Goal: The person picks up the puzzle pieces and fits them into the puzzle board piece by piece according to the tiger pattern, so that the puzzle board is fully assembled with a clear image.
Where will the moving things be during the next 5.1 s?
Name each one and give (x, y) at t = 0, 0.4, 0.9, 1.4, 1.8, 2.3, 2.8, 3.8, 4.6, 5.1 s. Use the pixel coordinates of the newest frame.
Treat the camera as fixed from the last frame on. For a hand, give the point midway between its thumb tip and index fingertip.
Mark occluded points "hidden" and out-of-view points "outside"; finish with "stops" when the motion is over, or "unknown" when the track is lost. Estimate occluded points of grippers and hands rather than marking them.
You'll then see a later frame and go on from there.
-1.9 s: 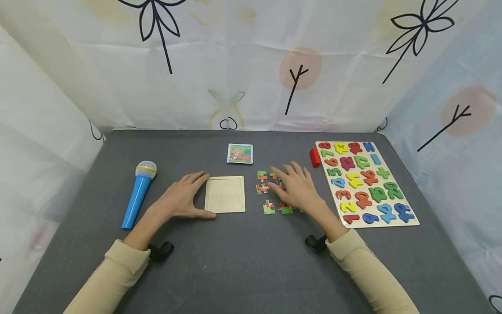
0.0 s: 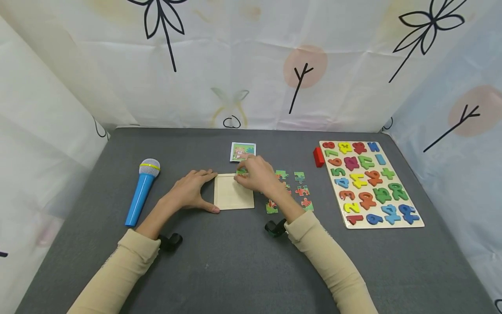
green and orange corner jigsaw piece: (242, 174) (226, 179) stops
right hand: (234, 175) (218, 183) (213, 183) (218, 184) (216, 183) (227, 177) (250, 175) (265, 189) (275, 176) (274, 174)

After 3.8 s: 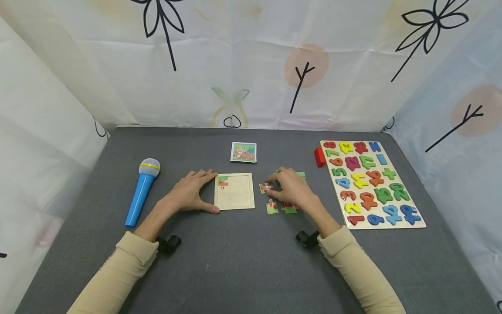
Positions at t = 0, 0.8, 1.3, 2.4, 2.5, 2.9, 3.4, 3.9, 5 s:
green edge jigsaw piece: hidden (282, 175) (280, 174) (250, 169) (246, 169) (235, 176) (233, 180) stops
right hand: (265, 190) (276, 175) (274, 174) (243, 169) (240, 170) (228, 177) (224, 181) (226, 184) (267, 172)

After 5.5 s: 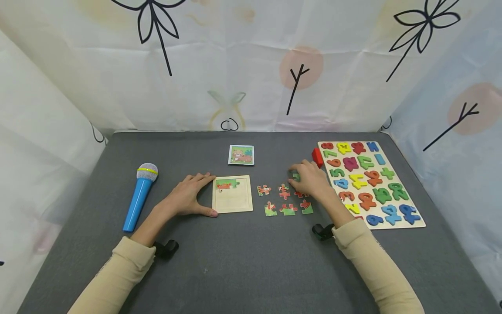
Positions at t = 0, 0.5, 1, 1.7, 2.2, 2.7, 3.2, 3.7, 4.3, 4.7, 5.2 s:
green and teal corner jigsaw piece: (296, 177) (297, 176) (296, 177) (282, 174) (261, 177) (241, 183) stops
right hand: (288, 177) (290, 178) (291, 177) (277, 175) (255, 177) (236, 183) (238, 184) (236, 185) (236, 186) (247, 176) (256, 187)

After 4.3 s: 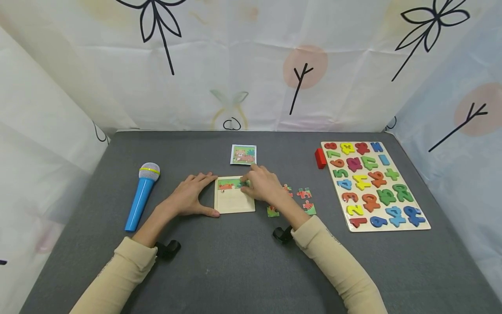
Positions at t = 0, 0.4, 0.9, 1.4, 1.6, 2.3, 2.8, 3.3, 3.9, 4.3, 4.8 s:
orange tiger face jigsaw piece: (266, 191) (266, 191) (266, 191) (267, 190) (267, 190) (264, 183) (252, 182) (236, 186) (224, 191) stops
right hand: (238, 186) (249, 176) (259, 187) (257, 195) (257, 194) (254, 188) (243, 187) (227, 191) (215, 196) stops

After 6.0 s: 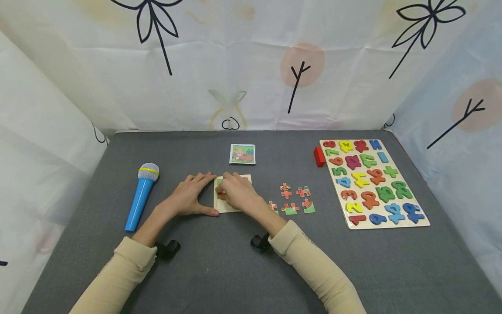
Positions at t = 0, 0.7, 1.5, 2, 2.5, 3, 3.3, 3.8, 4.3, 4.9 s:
orange tiger body jigsaw piece: (285, 190) (285, 190) (285, 190) (285, 188) (283, 186) (275, 184) (269, 185) (256, 183) (244, 185) (249, 179)
right hand: (216, 197) (229, 187) (276, 184) (279, 193) (276, 191) (267, 190) (261, 189) (247, 188) (236, 191) (240, 184)

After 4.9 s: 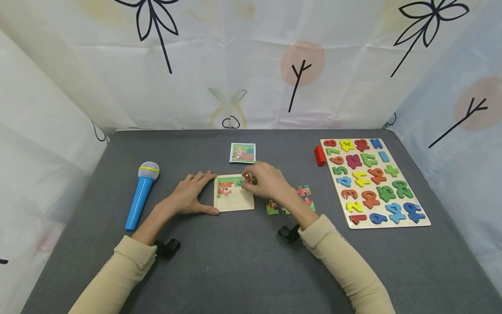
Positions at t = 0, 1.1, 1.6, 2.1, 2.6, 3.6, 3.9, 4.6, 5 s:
orange tiger body jigsaw piece: (249, 178) (244, 185) (244, 187) (237, 186) (238, 187) (234, 189) stops
right hand: (240, 183) (236, 191) (236, 192) (230, 192) (231, 195) (227, 194) stops

